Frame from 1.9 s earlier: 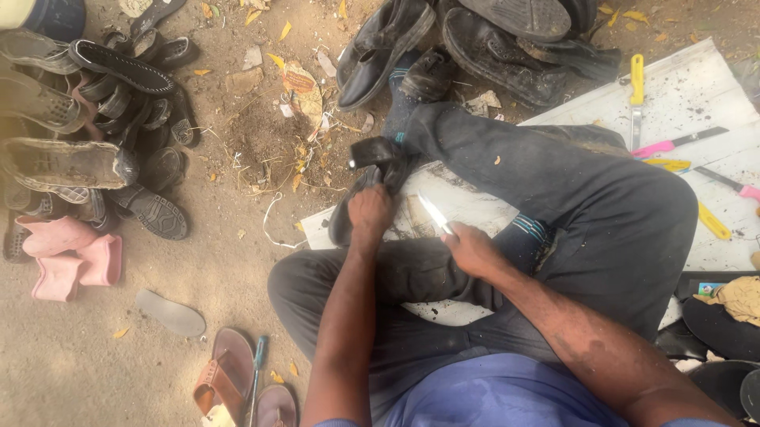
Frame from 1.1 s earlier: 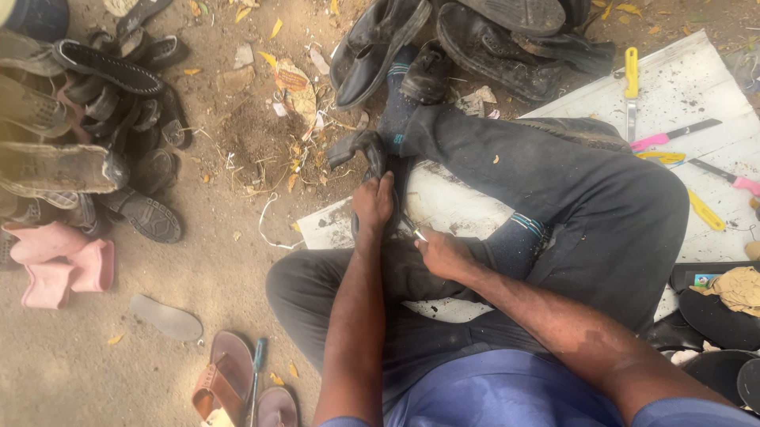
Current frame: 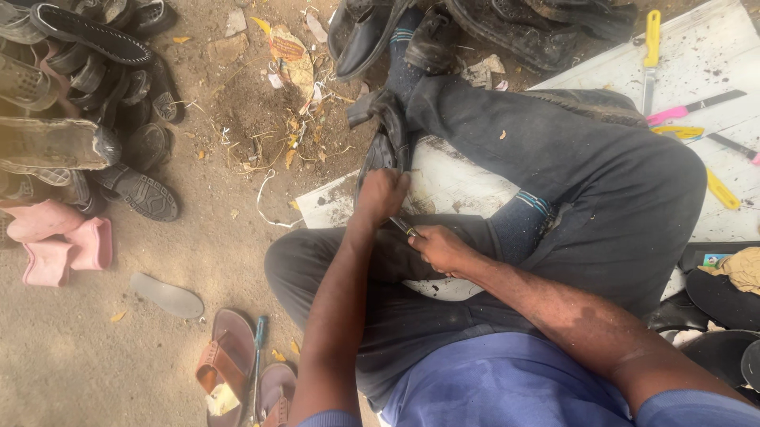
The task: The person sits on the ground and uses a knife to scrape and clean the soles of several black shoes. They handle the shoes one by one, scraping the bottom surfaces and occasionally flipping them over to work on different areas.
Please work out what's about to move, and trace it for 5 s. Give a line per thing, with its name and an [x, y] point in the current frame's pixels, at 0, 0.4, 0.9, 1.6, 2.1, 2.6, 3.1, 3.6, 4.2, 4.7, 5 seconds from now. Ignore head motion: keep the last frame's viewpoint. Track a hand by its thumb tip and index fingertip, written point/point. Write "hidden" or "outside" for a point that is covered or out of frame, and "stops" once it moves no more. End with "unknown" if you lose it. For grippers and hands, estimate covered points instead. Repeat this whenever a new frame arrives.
yellow-handled knife: [406, 229] [408, 229] [443, 234] [422, 236] [403, 214] [417, 184] [389, 156] [396, 207] [390, 225] [419, 194] [417, 201]
black strap shoe upper: [385, 154] [385, 162] [405, 167] [401, 165] [353, 177] [340, 157] [343, 159] [351, 169] [327, 165] [348, 165] [337, 162]
black shoe sole with stitched rim: hidden hidden [430, 175] [435, 179] [399, 179] stops
left hand: [411, 183]/[397, 190] [399, 192]/[391, 198] [427, 183]/[420, 202] [410, 180]/[398, 196] [328, 197]/[324, 200] [374, 147]/[358, 135] [372, 143]/[363, 143] [363, 141]/[356, 141] [307, 132]/[302, 135] [389, 164]/[360, 138] [350, 165]/[337, 154]
right hand: [410, 237]/[415, 249] [413, 238]/[415, 248] [439, 241]/[440, 248] [413, 240]/[410, 245] [405, 234]/[408, 217] [420, 205]/[423, 181] [393, 172]/[394, 151] [402, 210]/[400, 188] [400, 240]/[393, 221] [427, 209]/[427, 205] [422, 213]/[418, 199]

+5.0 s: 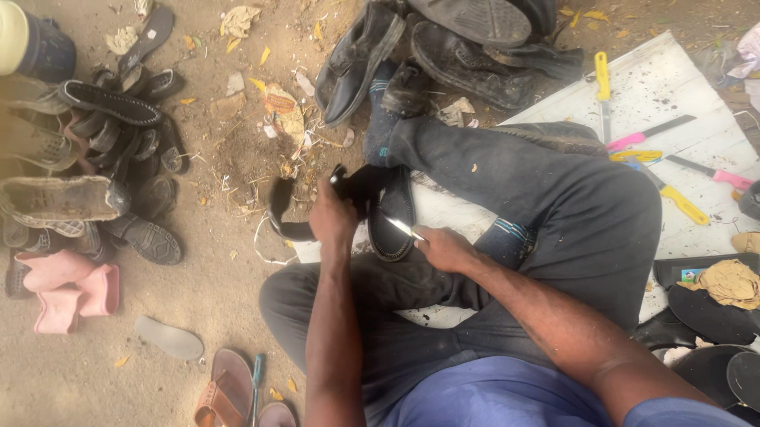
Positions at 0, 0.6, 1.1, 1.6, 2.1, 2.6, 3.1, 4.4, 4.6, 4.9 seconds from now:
yellow-handled knife: [408, 230] [432, 221] [426, 171] [297, 326] [426, 201] [467, 168] [468, 165] [418, 220] stops
black strap shoe upper: [332, 196] [420, 172] [388, 256] [387, 237] [750, 194] hidden hidden hidden hidden hidden
black shoe sole with stitched rim: [391, 217] [391, 217] [391, 217] [391, 217] [391, 217] [399, 204] [375, 239] hidden hidden hidden
black insole: hidden [453, 111] [396, 207] [251, 408] outside stops
black lace-up shoe upper: [469, 69] [469, 69] [469, 69] [469, 69] [469, 69] [469, 69] [469, 69] [363, 146] [295, 191] [283, 196]
left hand: [345, 198]/[332, 188] [420, 180]/[392, 158] [379, 246]/[364, 228] [377, 221]/[356, 212] [583, 248]/[571, 219] [393, 217]/[372, 216] [354, 254]/[356, 262] [366, 176]/[369, 160] [308, 214]/[316, 209] [315, 196]/[294, 204]
right hand: [413, 241]/[410, 228] [427, 225]/[431, 228] [408, 197]/[424, 186] [286, 342]/[289, 327] [415, 220]/[421, 218] [446, 191]/[454, 187] [446, 188]/[452, 183] [406, 227]/[409, 226] [411, 232]/[416, 230] [410, 239]/[414, 235]

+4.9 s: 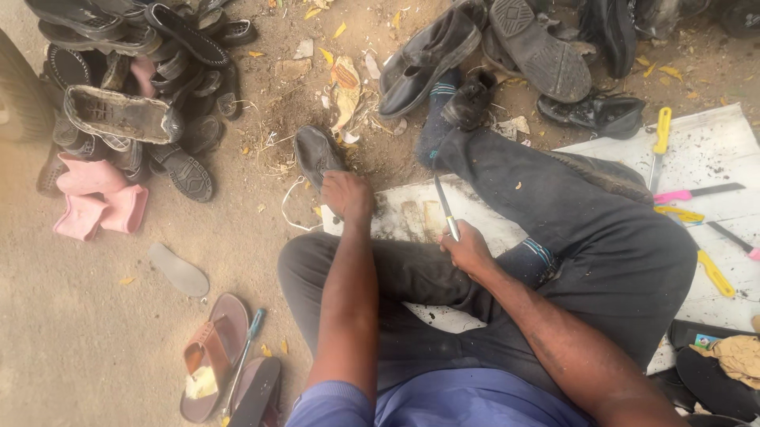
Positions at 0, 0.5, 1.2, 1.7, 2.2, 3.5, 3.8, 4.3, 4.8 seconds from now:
yellow-handled knife: [450, 218] [451, 213] [429, 216] [410, 215] [407, 219] [439, 252] [448, 271] [446, 259] [432, 246]
black lace-up shoe upper: [328, 168] [382, 184] [384, 177] [386, 175] [383, 175] [418, 191] [431, 194] [439, 196] [440, 192]
left hand: [358, 176]/[336, 178] [376, 208]/[369, 205] [381, 200]/[382, 205] [380, 200]/[383, 201] [382, 201]/[382, 197] [428, 213]/[430, 206] [432, 211]/[436, 203] [434, 207]/[437, 198] [453, 207]/[461, 204]
right hand: [440, 239]/[444, 236] [439, 233]/[443, 228] [434, 230]/[438, 225] [418, 228]/[422, 228] [414, 232]/[418, 223] [439, 262]/[440, 273] [446, 276]/[449, 283] [439, 267]/[433, 275] [428, 250]/[423, 256]

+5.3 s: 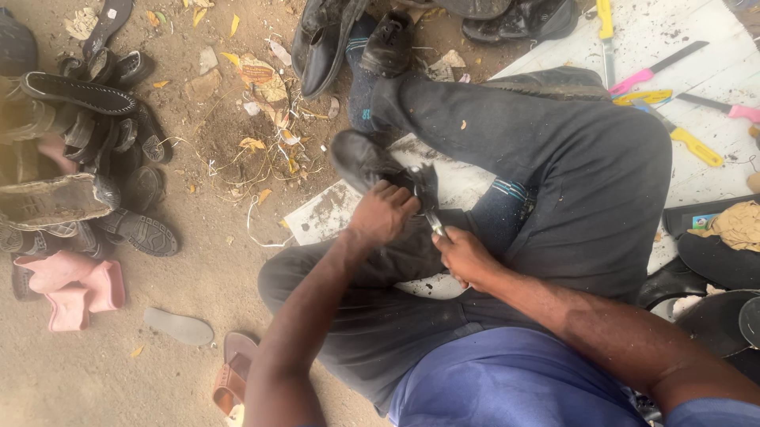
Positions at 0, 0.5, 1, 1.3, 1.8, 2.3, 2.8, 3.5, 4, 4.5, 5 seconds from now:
yellow-handled knife: [435, 223] [422, 200] [410, 201] [398, 170] [403, 187] [388, 189] [390, 214] [409, 199] [402, 226] [391, 236] [396, 239]
black lace-up shoe upper: [380, 172] [340, 186] [338, 185] [345, 196] [343, 194] [343, 188] [342, 188] [368, 165] stops
left hand: [408, 209]/[405, 205] [393, 179]/[391, 176] [380, 166]/[378, 162] [368, 144]/[364, 148] [373, 160]/[376, 158] [361, 157]/[363, 158] [349, 156]/[352, 150] [376, 164]/[367, 162] [370, 158]/[366, 161] [366, 159]/[360, 160] [379, 198]/[372, 212]
right hand: [435, 234]/[435, 245] [429, 213]/[435, 211] [409, 208]/[417, 216] [394, 175]/[401, 175] [405, 192]/[414, 200] [388, 199]/[395, 205] [388, 229]/[396, 227] [414, 210]/[422, 216] [405, 236]/[413, 245] [396, 250]/[400, 252] [402, 251]/[403, 256]

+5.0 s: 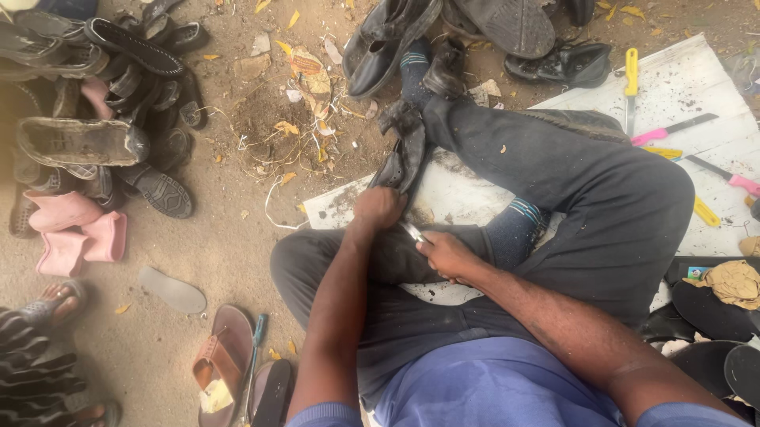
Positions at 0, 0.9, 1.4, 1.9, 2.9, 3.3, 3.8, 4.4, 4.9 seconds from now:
yellow-handled knife: [414, 232] [455, 214] [445, 233] [431, 229] [412, 221] [405, 153] [398, 157] [410, 182] [411, 195]
black lace-up shoe upper: [399, 160] [408, 152] [410, 161] [406, 158] [370, 167] [366, 171] [369, 170] [374, 173] [366, 178]
black shoe sole with honeycomb heel: hidden [429, 177] [430, 179] [431, 174] [420, 160] stops
left hand: [405, 193]/[394, 206] [433, 171]/[427, 186] [423, 173]/[415, 186] [410, 170]/[401, 182] [386, 158]/[370, 141] [386, 147]/[379, 150] [386, 147]/[382, 154] [380, 148]/[375, 156] [374, 154]/[367, 158]
right hand: [419, 244]/[418, 250] [458, 219]/[465, 234] [448, 247]/[446, 253] [426, 238]/[423, 243] [414, 237]/[420, 231] [416, 171]/[415, 153] [411, 176]/[409, 156] [421, 196]/[417, 180] [419, 204]/[415, 188]

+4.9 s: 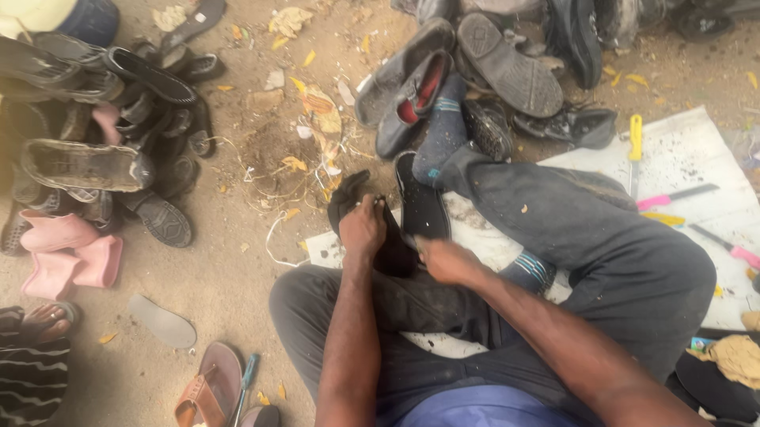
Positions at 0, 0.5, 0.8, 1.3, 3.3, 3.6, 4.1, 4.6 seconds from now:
yellow-handled knife: [414, 244] [444, 274] [463, 247] [458, 245] [458, 236] [442, 239] [472, 250] [486, 244]
black lace-up shoe upper: [370, 223] [323, 234] [338, 232] [353, 230] [370, 236] [361, 237] [354, 232] [375, 240]
black shoe sole with honeycomb heel: [423, 204] [423, 204] [423, 204] [423, 204] [423, 204] [423, 204] [442, 239] [444, 242]
left hand: [381, 201]/[374, 204] [310, 203]/[311, 203] [348, 210]/[331, 194] [415, 224]/[405, 205] unknown
right hand: [422, 255]/[419, 237] [451, 275]/[443, 262] [470, 266]/[465, 254] [466, 258]/[464, 256] [456, 255]/[465, 245] [444, 258]/[456, 247] [466, 277]/[469, 268] [469, 267]/[469, 253]

